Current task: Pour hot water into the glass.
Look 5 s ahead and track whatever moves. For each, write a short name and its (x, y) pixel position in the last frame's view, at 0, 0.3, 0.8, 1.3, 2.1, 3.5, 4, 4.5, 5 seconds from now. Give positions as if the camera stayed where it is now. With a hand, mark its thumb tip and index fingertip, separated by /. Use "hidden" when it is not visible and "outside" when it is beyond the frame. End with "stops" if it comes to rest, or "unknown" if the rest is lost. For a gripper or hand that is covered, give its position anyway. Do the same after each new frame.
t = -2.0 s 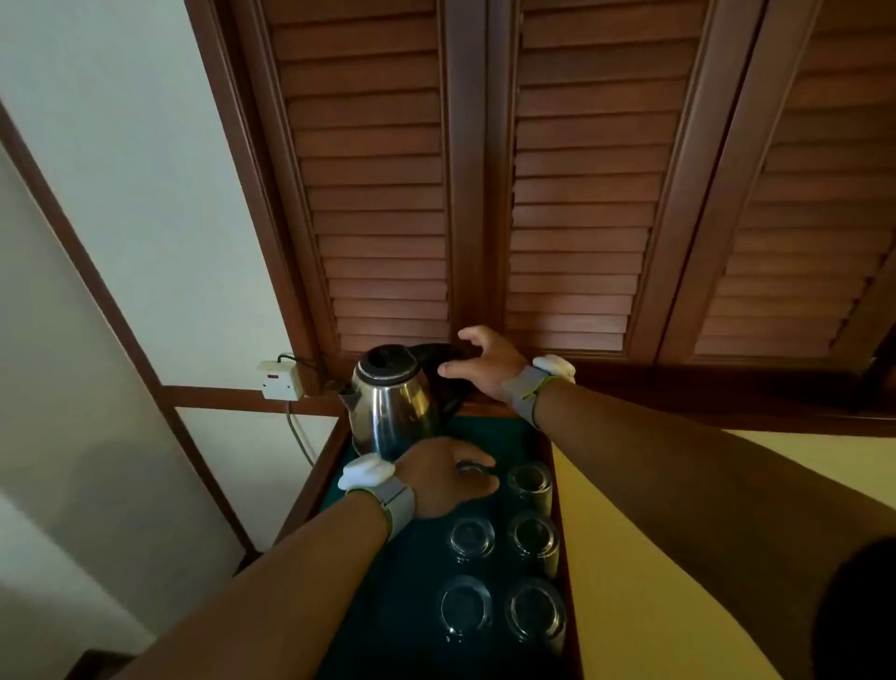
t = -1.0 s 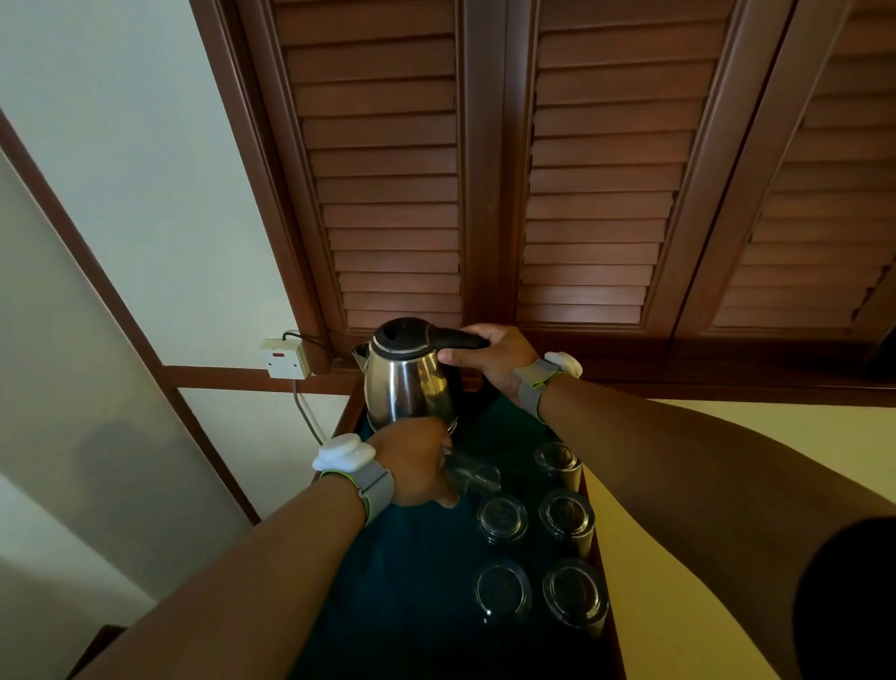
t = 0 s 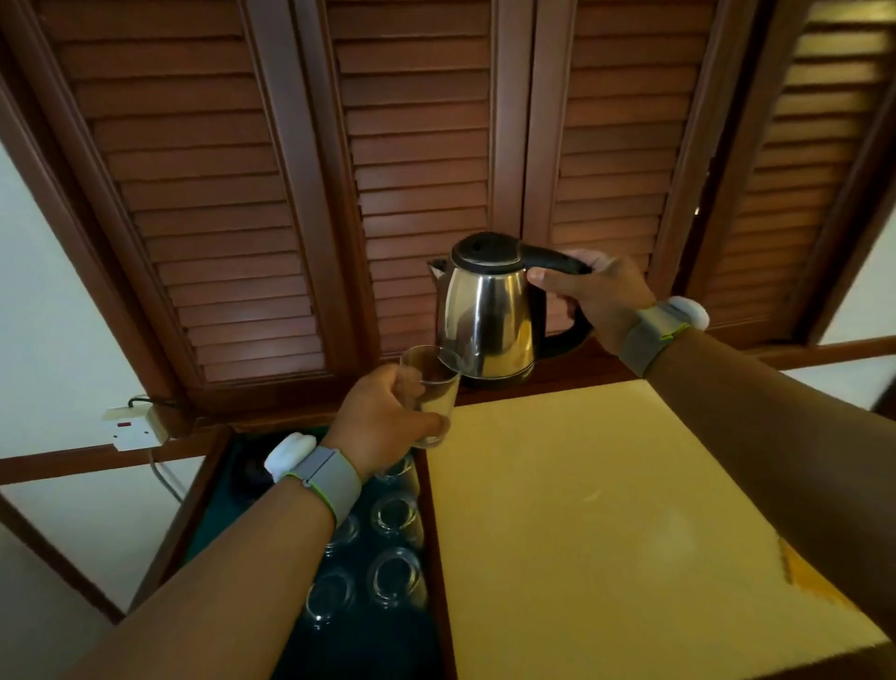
steel electric kettle: (490, 308) (607, 371) (641, 435) (647, 442) (653, 438) (657, 438) (657, 441) (658, 464) (627, 502)
clear drinking glass: (428, 394) (497, 437) (515, 463) (517, 462) (516, 463) stops
clear drinking glass: (398, 475) (398, 475) (398, 475) (398, 475) (398, 475) (398, 475) (398, 475) (398, 475) (453, 467)
left hand: (450, 424)/(426, 379) (531, 462)/(496, 432) (560, 487)/(517, 461) (571, 476)/(524, 463) (571, 479)/(524, 467) (571, 484)/(518, 469) (578, 482)/(519, 467) (501, 473)/(479, 434) (420, 483)/(406, 472)
right hand: (537, 277)/(541, 273) (646, 330)/(648, 316) (662, 392)/(658, 372) (646, 401)/(643, 383) (634, 398)/(632, 380) (635, 399)/(632, 380) (639, 403)/(638, 385) (674, 411)/(670, 398) (652, 447)/(655, 433)

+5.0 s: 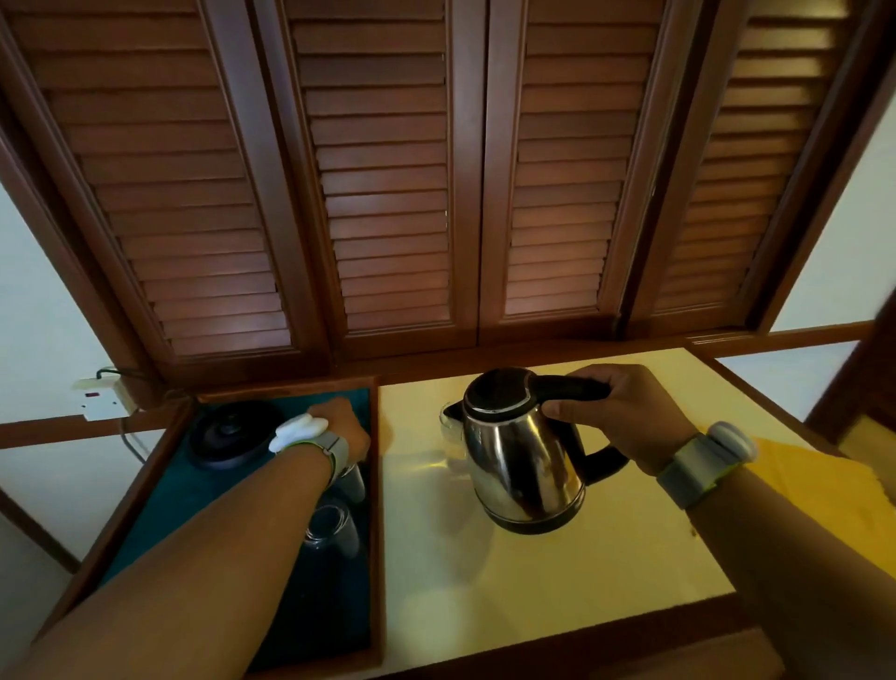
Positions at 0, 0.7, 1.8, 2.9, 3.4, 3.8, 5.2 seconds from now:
steel electric kettle: (521, 453) (618, 446) (622, 430) (617, 411) (617, 407) (617, 406) (535, 445)
clear drinking glass: (387, 428) (466, 412) (520, 429) (518, 423) (520, 421) (521, 421) hidden
left hand: (357, 444)/(347, 436) (480, 416)/(466, 422) (544, 447)/(503, 436) (533, 440)/(497, 437) (536, 437)/(503, 442) (534, 438)/(503, 447) (396, 442)/(378, 438)
right hand: (548, 406)/(555, 394) (662, 397)/(671, 389) (622, 383)/(631, 372) (595, 366)/(606, 354) (592, 364)/(602, 350) (591, 364)/(602, 349) (578, 382)/(581, 382)

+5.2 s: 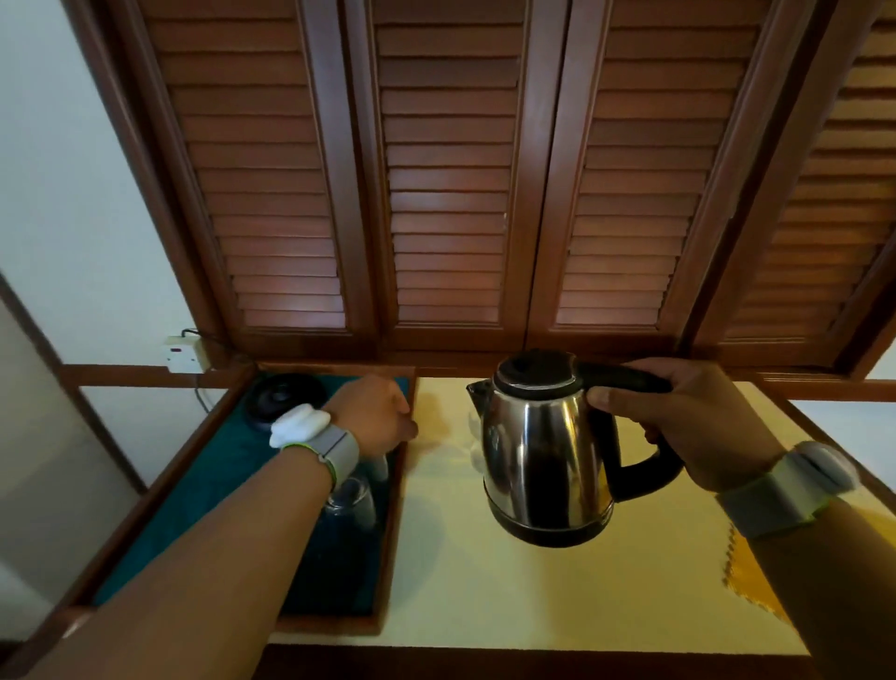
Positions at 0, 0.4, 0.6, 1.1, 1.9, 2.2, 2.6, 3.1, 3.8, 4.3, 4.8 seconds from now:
steel electric kettle: (546, 450) (432, 470) (422, 473) (506, 458) (590, 488) (581, 482) (578, 471) (577, 464) (578, 461) (578, 460) (579, 469)
clear drinking glass: hidden hidden hidden (370, 383) (488, 469) stops
left hand: (415, 429)/(400, 423) (325, 473)/(318, 446) (318, 473)/(302, 461) (357, 382)/(354, 390) (503, 505)/(480, 462) (499, 502)/(482, 466) (503, 499)/(482, 463) (501, 498)/(478, 464) (502, 497)/(477, 465) stops
right hand: (599, 394)/(602, 394) (474, 418)/(480, 411) (463, 423)/(471, 413) (563, 411)/(567, 402) (611, 428)/(625, 422) (580, 426)/(598, 417) (558, 415)/(578, 401) (547, 409)/(569, 393) (540, 406)/(563, 389) (541, 406)/(563, 392) (557, 412)/(577, 398)

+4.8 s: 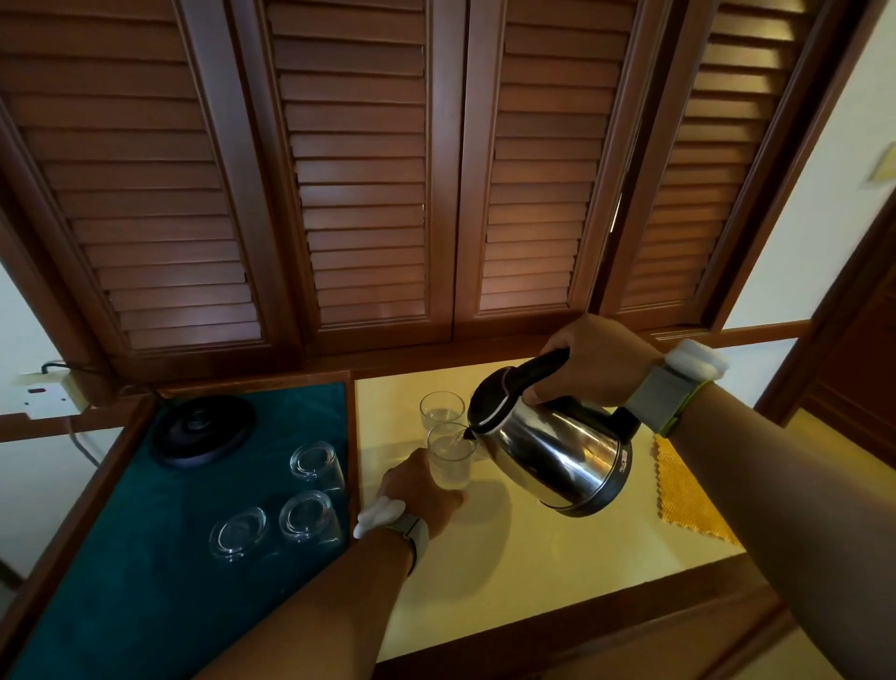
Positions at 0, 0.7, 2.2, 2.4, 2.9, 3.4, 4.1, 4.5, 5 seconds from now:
steel electric kettle: (549, 442) (499, 458) (682, 410) (684, 425) (642, 436) (634, 422) (631, 414) stops
clear drinking glass: (318, 467) hidden (545, 432) (544, 448) (518, 448) stops
left hand: (468, 485)/(441, 464) (377, 451)/(352, 420) (552, 458)/(537, 422) (561, 482)/(527, 448) (539, 469)/(496, 454) (540, 460)/(504, 456) (534, 463)/(497, 454) stops
right hand: (523, 392)/(537, 376) (548, 384)/(550, 378) (751, 356)/(743, 349) (730, 370)/(722, 360) (653, 386)/(654, 376) (614, 378)/(620, 364) (588, 376)/(599, 361) stops

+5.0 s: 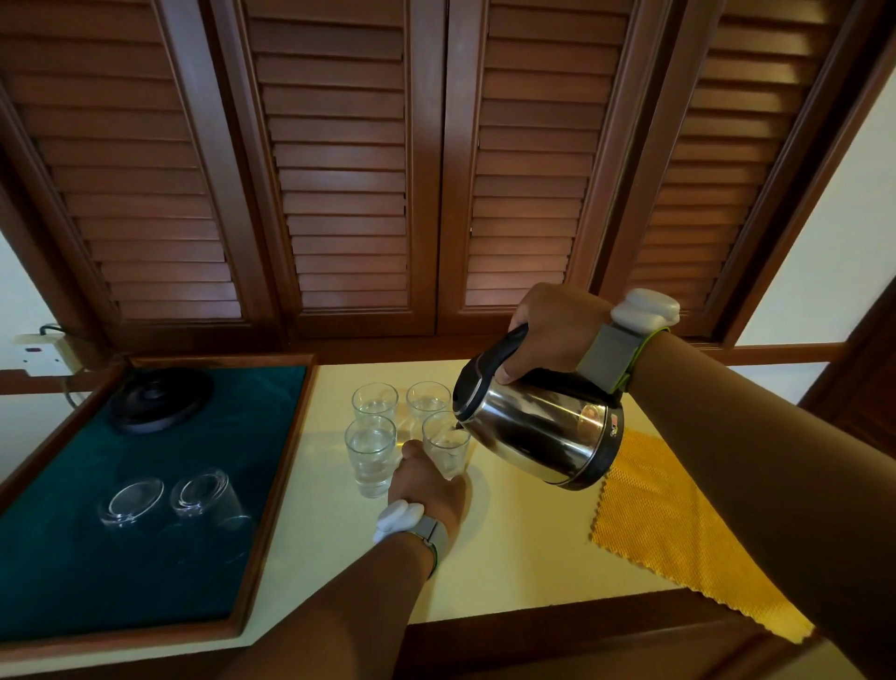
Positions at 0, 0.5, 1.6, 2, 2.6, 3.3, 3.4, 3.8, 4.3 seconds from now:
steel electric kettle: (539, 422) (539, 422) (536, 449) (422, 487) (240, 533) (345, 518) (375, 521) (447, 537) (439, 527)
clear drinking glass: (447, 443) (446, 443) (445, 448) hidden hidden hidden hidden (399, 472) hidden
clear drinking glass: (134, 505) (134, 505) (134, 505) (134, 505) (152, 499) (173, 465) (222, 466) (336, 517) (370, 502)
left hand: (456, 465)/(423, 454) (455, 465)/(426, 455) (457, 482)/(429, 481) (324, 488)/(312, 470) (158, 540)/(172, 471) (182, 462)/(171, 427) (233, 464)/(220, 464) (352, 563)/(353, 510) (392, 534)/(370, 481)
right hand: (492, 378)/(513, 361) (492, 376)/(511, 359) (553, 393)/(563, 386) (473, 422)/(479, 412) (285, 481)/(308, 462) (400, 470)/(417, 460) (428, 474)/(448, 464) (485, 485)/(509, 470) (435, 458)/(463, 435)

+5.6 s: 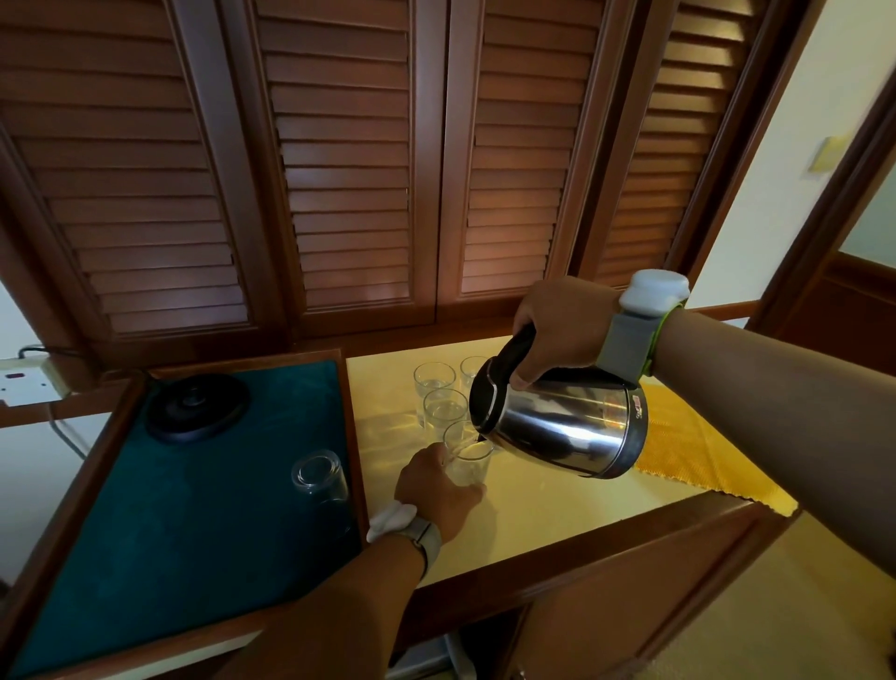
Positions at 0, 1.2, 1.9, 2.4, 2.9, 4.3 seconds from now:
steel electric kettle: (559, 414) (559, 412) (560, 432) (508, 494) (411, 495) (685, 420)
clear drinking glass: (321, 477) (321, 477) (321, 477) (322, 477) (324, 478) (542, 440)
left hand: (486, 478)/(450, 459) (486, 479)/(450, 456) (493, 482)/(451, 454) (389, 472)/(388, 427) (325, 509)/(316, 467) (571, 456)/(517, 432)
right hand: (503, 379)/(520, 355) (501, 382)/(523, 357) (539, 385)/(553, 365) (538, 412)/(537, 400) (448, 422)/(462, 420) (684, 370)/(684, 354)

